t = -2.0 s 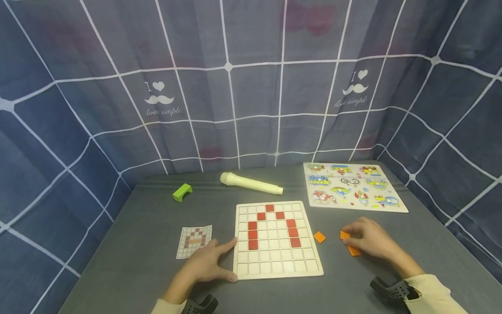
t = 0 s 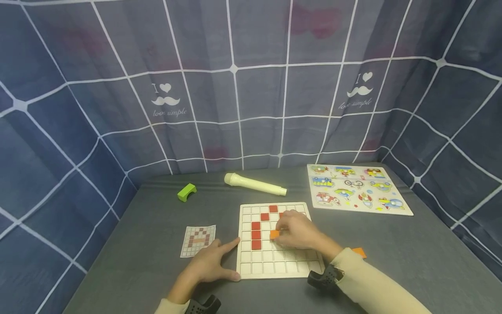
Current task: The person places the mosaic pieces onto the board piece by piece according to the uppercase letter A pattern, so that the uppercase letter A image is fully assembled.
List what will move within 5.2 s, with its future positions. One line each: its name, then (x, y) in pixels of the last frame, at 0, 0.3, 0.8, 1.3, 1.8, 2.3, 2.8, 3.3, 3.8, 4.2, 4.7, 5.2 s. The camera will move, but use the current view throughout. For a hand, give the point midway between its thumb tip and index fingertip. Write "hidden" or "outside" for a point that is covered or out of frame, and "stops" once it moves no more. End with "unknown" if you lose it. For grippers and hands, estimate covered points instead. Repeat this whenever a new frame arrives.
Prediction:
orange square mosaic tile: (323, 238) (323, 238) (323, 238) (323, 238) (323, 238) (323, 238) (323, 238) (323, 238) (323, 240) (328, 241) (332, 241) (333, 240)
right hand: (275, 239) (269, 240) (267, 239) (266, 239) (266, 239) (270, 236) (324, 229) (326, 243) (324, 245) (328, 246) (334, 247) (336, 245)

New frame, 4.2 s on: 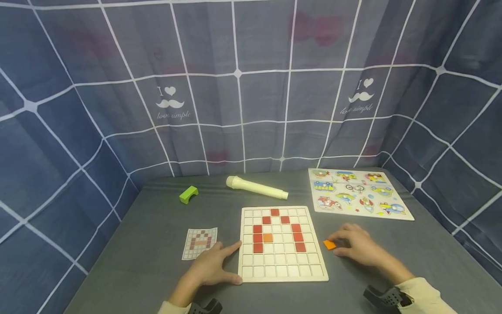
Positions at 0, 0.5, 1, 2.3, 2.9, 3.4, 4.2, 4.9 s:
orange square mosaic tile: (329, 244) (334, 245) (335, 244) (326, 234) (301, 236) (292, 236) (280, 238) (278, 237)
right hand: (330, 250) (336, 250) (338, 249) (329, 239) (305, 240) (295, 241) (282, 242) (280, 242)

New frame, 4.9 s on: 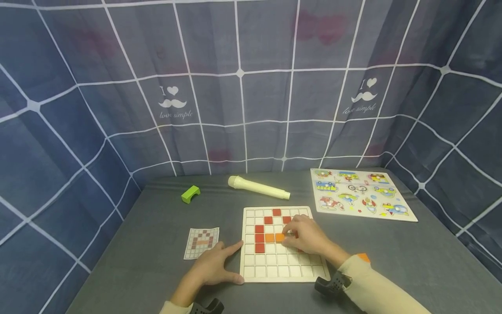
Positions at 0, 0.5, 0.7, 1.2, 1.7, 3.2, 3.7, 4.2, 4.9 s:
orange square mosaic tile: (364, 258) (364, 258) (364, 258) (364, 258) (364, 258) (364, 258) (364, 262) (359, 252) (324, 234)
right hand: (282, 242) (282, 241) (282, 241) (282, 241) (281, 242) (365, 266) (366, 268) (361, 259) (325, 239)

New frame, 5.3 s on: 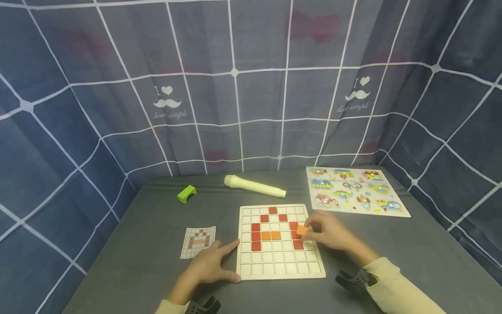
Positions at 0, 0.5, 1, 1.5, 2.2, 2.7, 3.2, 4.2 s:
orange square mosaic tile: (302, 230) (288, 234) stops
right hand: (304, 235) (290, 238) stops

